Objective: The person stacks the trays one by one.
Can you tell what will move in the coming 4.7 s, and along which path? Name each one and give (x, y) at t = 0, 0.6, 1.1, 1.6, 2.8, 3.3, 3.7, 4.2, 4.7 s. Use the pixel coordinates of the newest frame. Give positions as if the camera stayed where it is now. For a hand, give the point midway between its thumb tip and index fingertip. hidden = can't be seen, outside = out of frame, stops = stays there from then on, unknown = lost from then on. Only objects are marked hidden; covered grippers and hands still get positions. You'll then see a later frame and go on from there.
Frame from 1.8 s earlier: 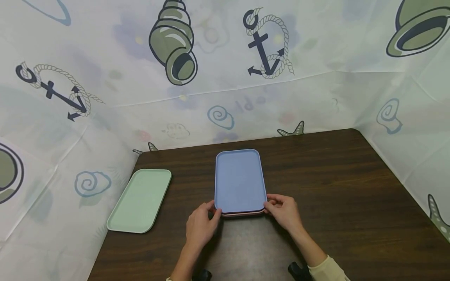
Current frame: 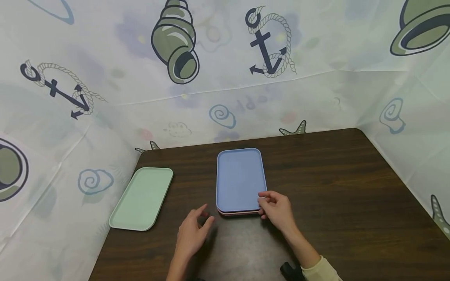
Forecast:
light green tray: (142, 198) (142, 198) (142, 198) (142, 198) (143, 199) (144, 198) (148, 201) (152, 203) (152, 206)
left hand: (204, 210) (182, 216) (149, 218) (114, 223) (106, 220) (108, 222) (117, 226) (122, 232) (122, 237)
right hand: (251, 198) (204, 218) (182, 233) (167, 234) (160, 227) (161, 225) (162, 223) (166, 220) (168, 218)

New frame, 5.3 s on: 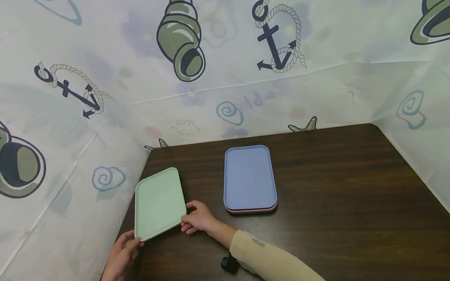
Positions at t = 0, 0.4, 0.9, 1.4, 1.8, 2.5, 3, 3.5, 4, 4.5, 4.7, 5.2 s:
light green tray: (160, 204) (160, 199) (163, 188) (173, 174) (187, 166) (218, 152) (236, 155) (244, 163) (247, 169) (249, 172) stops
left hand: (134, 233) (136, 231) (140, 222) (150, 210) (161, 200) (187, 182) (204, 184) (213, 189) (218, 194) (220, 196) stops
right hand: (177, 212) (179, 208) (186, 198) (198, 185) (212, 179) (241, 171) (258, 178) (265, 186) (268, 192) stops

